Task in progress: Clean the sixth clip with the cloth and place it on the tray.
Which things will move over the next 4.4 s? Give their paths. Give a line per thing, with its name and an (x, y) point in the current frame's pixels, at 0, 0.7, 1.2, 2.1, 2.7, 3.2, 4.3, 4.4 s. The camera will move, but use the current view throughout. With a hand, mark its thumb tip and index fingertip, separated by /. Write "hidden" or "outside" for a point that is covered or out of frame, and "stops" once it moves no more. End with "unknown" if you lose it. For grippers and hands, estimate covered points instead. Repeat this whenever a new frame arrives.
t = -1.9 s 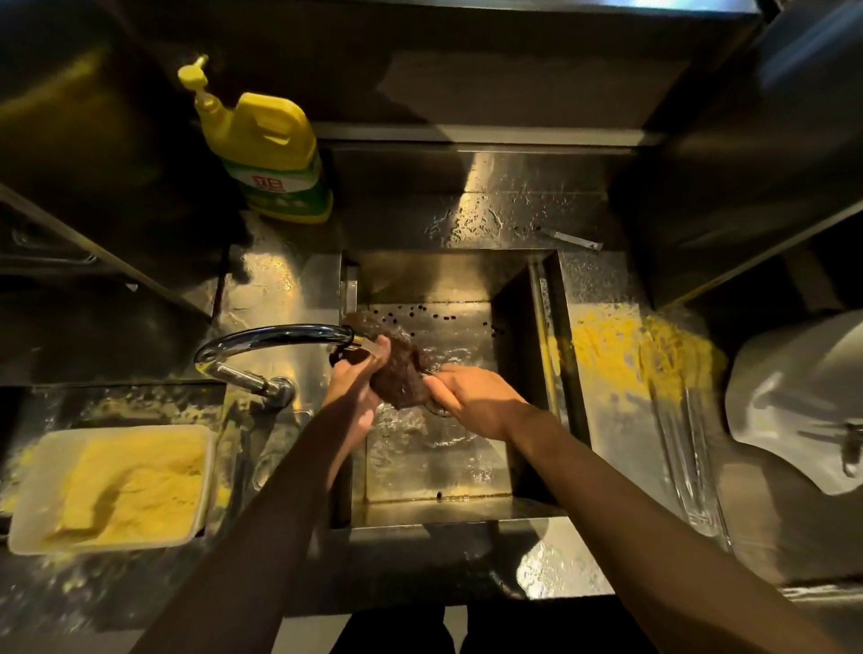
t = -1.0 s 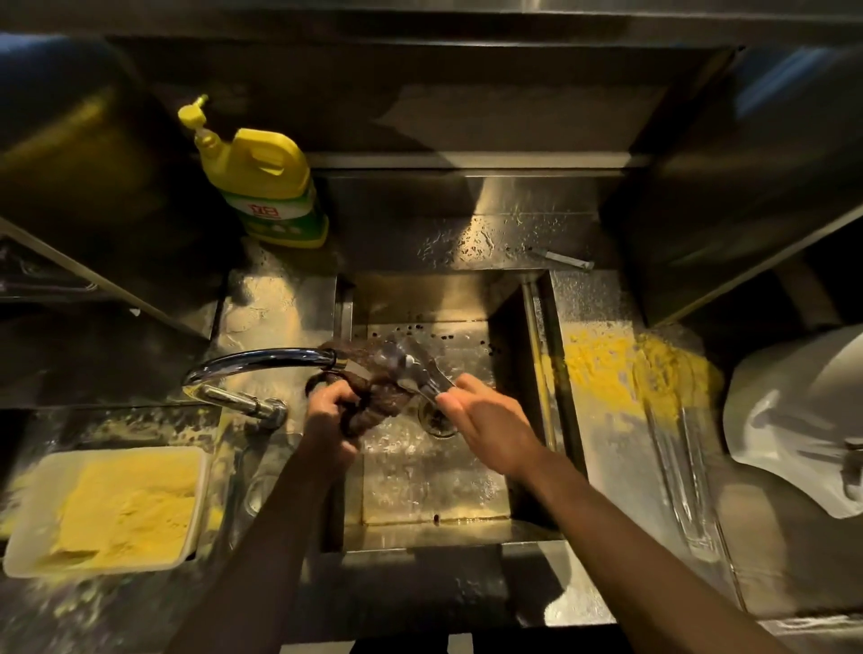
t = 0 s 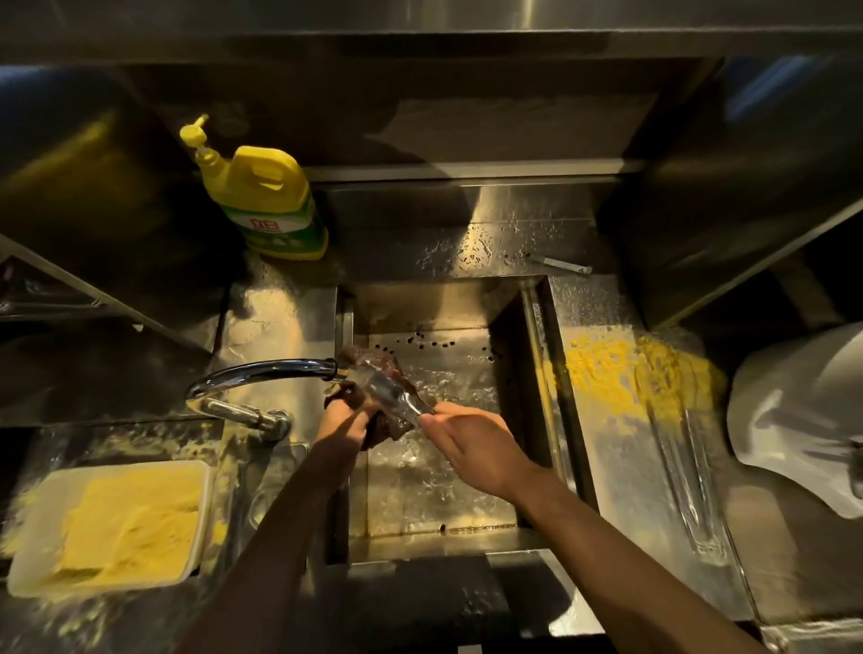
dark brown cloth: (369, 402) (365, 393) (365, 383) (409, 402) (386, 393) (451, 409) outside outside
red-handled metal tongs: (413, 407) (421, 405) (413, 415) (438, 410) (463, 386) (514, 384) outside outside
left hand: (375, 402)/(388, 399) (377, 384)/(395, 391) (386, 400)/(383, 396) (392, 370)/(412, 377) (404, 386)/(397, 379) (472, 395)/(469, 386) outside outside
right hand: (424, 416)/(435, 449) (434, 409)/(449, 443) (422, 416)/(449, 454) (451, 409)/(457, 450) (455, 402)/(481, 415) (526, 407)/(547, 414) outside outside

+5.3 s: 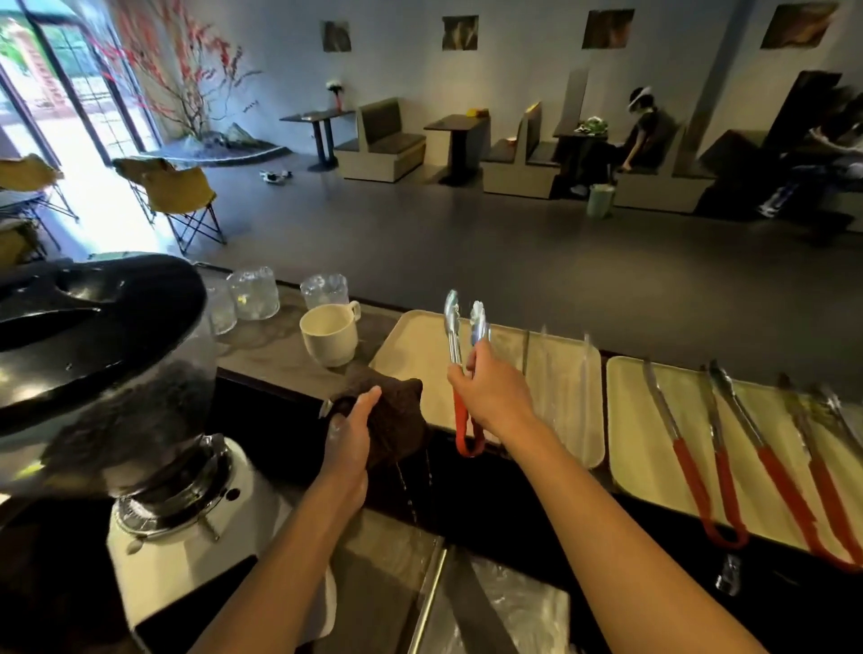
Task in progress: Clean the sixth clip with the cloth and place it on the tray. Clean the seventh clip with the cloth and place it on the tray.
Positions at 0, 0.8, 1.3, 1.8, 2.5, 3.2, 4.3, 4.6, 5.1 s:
dark brown cloth: (386, 415) (353, 444) (121, 649) outside outside outside outside outside outside
red-handled metal tongs: (468, 376) (452, 368) (445, 381) (445, 381) hidden hidden hidden hidden hidden
left hand: (381, 389)/(386, 384) (352, 411)/(345, 412) (109, 622)/(123, 614) outside outside outside outside outside outside
right hand: (454, 360)/(469, 367) (405, 360)/(422, 369) (172, 542)/(201, 564) outside outside outside outside outside outside

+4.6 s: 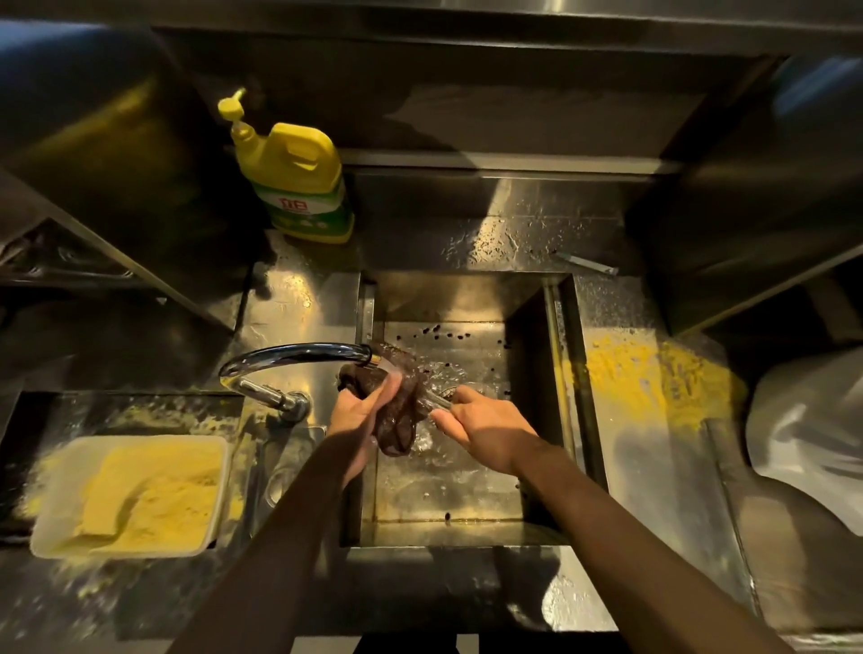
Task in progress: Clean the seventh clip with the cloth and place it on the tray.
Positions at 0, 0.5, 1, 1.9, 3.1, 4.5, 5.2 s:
dark brown cloth: (391, 399) (387, 403) (382, 399) (388, 400) (389, 401) outside outside
clear plastic tongs: (441, 402) (438, 404) (446, 388) (431, 396) (449, 401) outside outside
left hand: (404, 379)/(395, 382) (398, 378)/(386, 380) (364, 375)/(385, 368) (404, 356)/(387, 377) (392, 374)/(389, 376) outside outside
right hand: (434, 413)/(456, 437) (439, 412)/(462, 434) (466, 398)/(469, 419) (442, 407)/(456, 436) (462, 416)/(483, 432) outside unknown

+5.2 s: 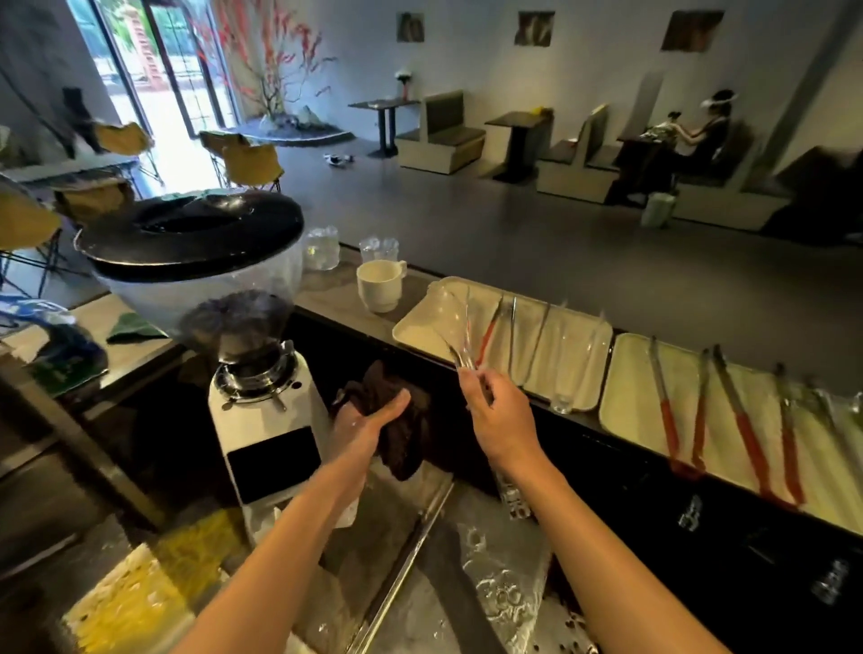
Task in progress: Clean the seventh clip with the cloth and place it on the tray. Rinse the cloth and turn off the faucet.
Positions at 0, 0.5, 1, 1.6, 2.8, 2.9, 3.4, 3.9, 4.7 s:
dark brown cloth: (392, 419) (389, 331) (391, 330) (382, 337) outside outside outside outside outside
clear plastic tongs: (477, 391) (448, 315) (440, 318) (436, 310) hidden hidden hidden hidden hidden
left hand: (410, 393)/(399, 383) (407, 317)/(399, 311) (402, 311)/(393, 309) (397, 329)/(392, 327) outside outside outside outside outside
right hand: (463, 368)/(462, 395) (433, 294)/(440, 309) (427, 294)/(437, 310) (412, 289)/(424, 302) outside outside outside outside outside

